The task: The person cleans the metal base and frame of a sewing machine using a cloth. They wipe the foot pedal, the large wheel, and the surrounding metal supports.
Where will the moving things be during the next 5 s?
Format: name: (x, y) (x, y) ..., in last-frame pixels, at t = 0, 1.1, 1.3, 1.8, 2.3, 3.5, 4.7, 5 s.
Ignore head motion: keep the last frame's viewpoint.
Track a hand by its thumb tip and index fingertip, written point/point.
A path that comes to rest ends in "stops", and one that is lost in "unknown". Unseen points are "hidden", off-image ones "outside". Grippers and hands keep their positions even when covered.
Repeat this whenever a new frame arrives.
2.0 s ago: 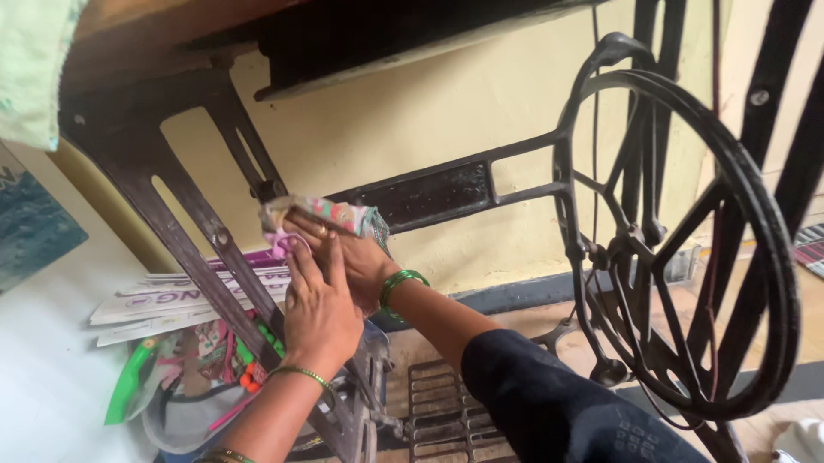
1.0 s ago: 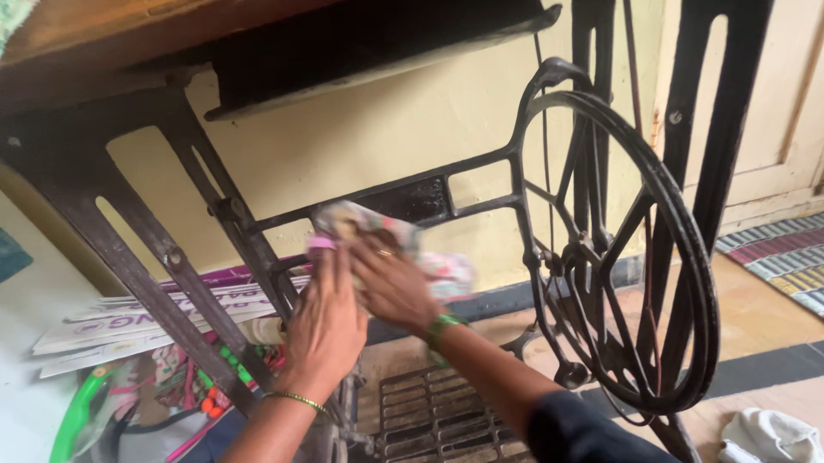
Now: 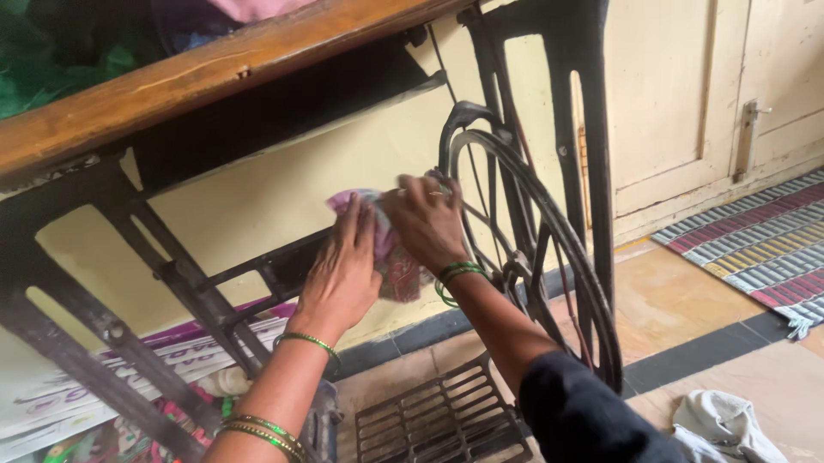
pink floral cloth: (384, 238) (401, 237) (397, 282) (389, 249) (417, 298) (439, 284) (382, 204) (384, 198)
left hand: (367, 272)/(359, 207) (385, 232)/(380, 220) (382, 262)/(365, 225) (379, 252)/(371, 211) (342, 243)/(331, 220) (353, 236)/(332, 219) (350, 236)/(329, 208) (348, 240)/(315, 199)
right hand: (394, 212)/(385, 201) (369, 247)/(379, 231) (388, 285)/(388, 281) (401, 277)/(399, 242) (384, 263)/(392, 259) (430, 276)/(427, 258) (359, 221)/(357, 194) (368, 211)/(377, 183)

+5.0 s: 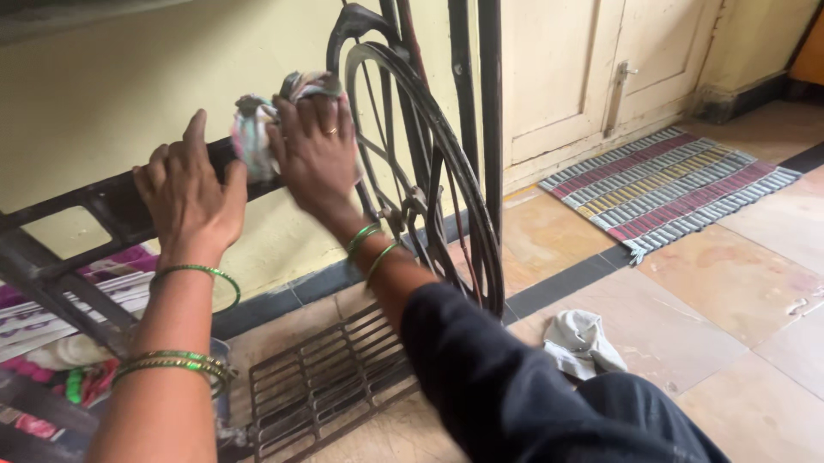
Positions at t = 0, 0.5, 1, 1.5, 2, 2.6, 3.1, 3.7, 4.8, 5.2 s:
pink floral cloth: (286, 118) (224, 159) (262, 149) (213, 152) (307, 141) (177, 207) (238, 162) (1, 217) (32, 240) (15, 228)
left hand: (240, 165)/(195, 111) (196, 191)/(159, 142) (133, 108)/(136, 116) (226, 186)/(180, 131) (299, 136)/(268, 103) (88, 208)/(61, 163) (232, 181)/(226, 148) (19, 241)/outside (105, 184)/(62, 155) (96, 228)/(76, 196)
right hand: (266, 133)/(277, 100) (161, 194)/(141, 162) (153, 166)/(161, 154) (184, 199)/(162, 150) (253, 177)/(285, 118) (124, 248)/(90, 209) (258, 189)/(240, 164) (62, 297)/(33, 239) (53, 229)/(40, 199) (86, 267)/(67, 239)

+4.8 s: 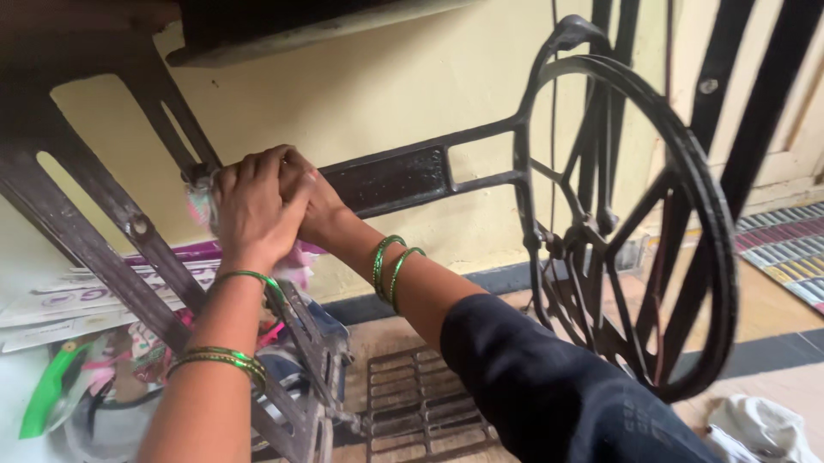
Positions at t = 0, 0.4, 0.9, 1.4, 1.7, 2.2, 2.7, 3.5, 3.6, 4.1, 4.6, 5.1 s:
pink floral cloth: (251, 219) (249, 209) (420, 387) (408, 365) (284, 218) (276, 220) (316, 212) (340, 209) (395, 199) (476, 192) (418, 181) (549, 162)
left hand: (313, 180)/(286, 151) (306, 218)/(296, 188) (363, 348)/(363, 333) (378, 344)/(370, 351) (255, 241)/(216, 218) (250, 218)/(233, 165) (340, 293)/(320, 212) (341, 290)/(312, 208) (360, 280)/(347, 195) (374, 194)/(366, 141) (399, 144)/(371, 107) (484, 143)/(466, 119)
right hand: (262, 211)/(257, 185) (283, 247)/(274, 222) (403, 356)/(400, 355) (404, 268)/(403, 276) (306, 205)/(302, 170) (243, 200)/(255, 193) (319, 239)/(283, 214) (349, 238)/(315, 217) (403, 226)/(371, 202) (457, 203)/(462, 169) (395, 166)/(403, 137) (504, 164)/(511, 158)

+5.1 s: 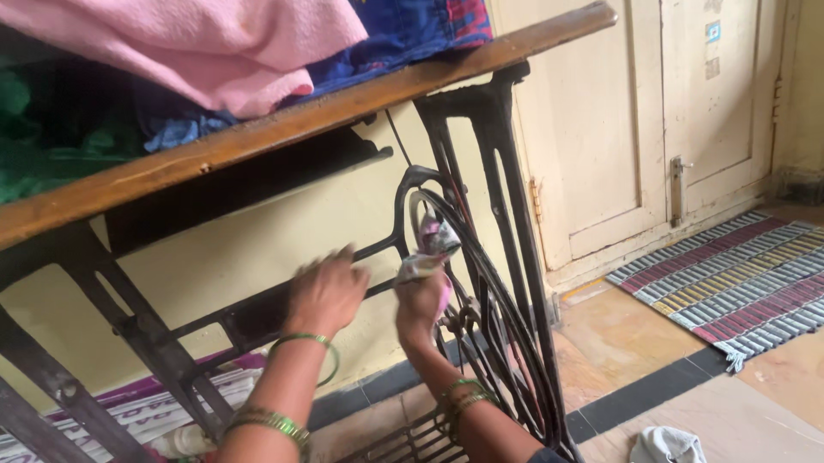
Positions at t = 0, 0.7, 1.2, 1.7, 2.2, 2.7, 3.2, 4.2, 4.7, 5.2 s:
pink floral cloth: (430, 257) (407, 193) (417, 233) (428, 278) (400, 223) (383, 200) (391, 203) (386, 187) (410, 174) (409, 182)
left hand: (362, 264)/(350, 244) (380, 216)/(372, 227) (398, 236)/(373, 228) (384, 251)/(377, 245) (359, 250)/(363, 254) (362, 253)/(360, 239) (360, 262)/(353, 232) (363, 246)/(354, 215) (400, 205)/(388, 169) (358, 187)/(370, 180)
right hand: (394, 266)/(402, 257) (403, 195)/(409, 200) (388, 250)/(398, 254) (411, 296)/(416, 294) (390, 255)/(382, 258) (369, 220)/(389, 199) (369, 211)/(398, 180) (399, 209)/(398, 188) (406, 214)/(407, 185) (382, 219)/(382, 208)

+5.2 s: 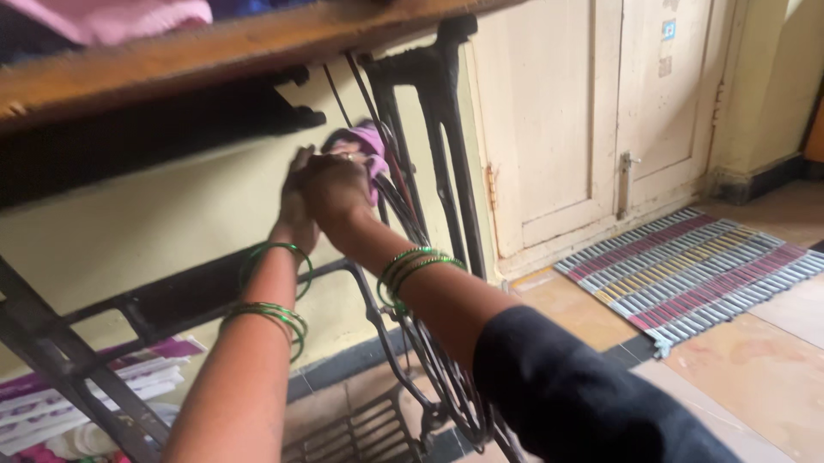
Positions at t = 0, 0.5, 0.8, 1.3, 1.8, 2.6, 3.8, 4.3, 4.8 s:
pink floral cloth: (358, 152) (381, 277) (383, 239) (395, 282) (418, 369) (441, 369) (457, 403) (437, 412) (450, 415)
left hand: (299, 153)/(315, 147) (354, 209)/(335, 191) (367, 233)/(353, 195) (376, 332)/(379, 314) (381, 376)/(382, 383) (434, 383)/(432, 376) (420, 412)/(409, 396) (407, 425)/(400, 399) (398, 420)/(395, 400)
right hand: (327, 191)/(327, 179) (381, 310)/(376, 288) (354, 254)/(365, 239) (390, 323)/(388, 304) (407, 413)/(409, 379) (438, 406)/(442, 377) (460, 426)/(459, 401) (456, 427)/(447, 412) (452, 429)/(446, 422)

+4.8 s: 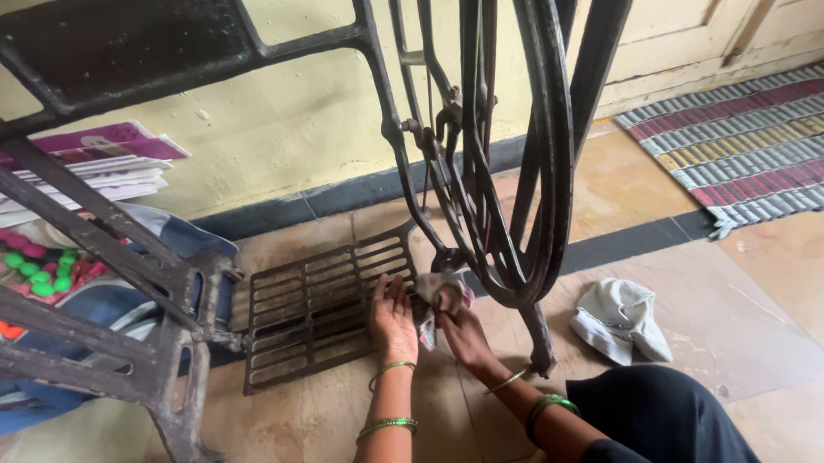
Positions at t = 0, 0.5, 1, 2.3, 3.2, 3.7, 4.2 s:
pink floral cloth: (440, 298) (432, 309) (426, 280) (434, 270) (430, 261) (399, 282) (421, 230)
left hand: (382, 294)/(382, 274) (373, 394)/(387, 387) (417, 288)/(411, 272) (416, 253)/(416, 253) (421, 261)/(417, 259) (388, 277)/(391, 279) (412, 228)/(426, 234)
right hand: (439, 312)/(434, 304) (459, 300)/(444, 298) (439, 282)/(437, 275) (439, 255)/(431, 260) (424, 268)/(424, 262) (419, 282)/(412, 270) (446, 309)/(448, 287)

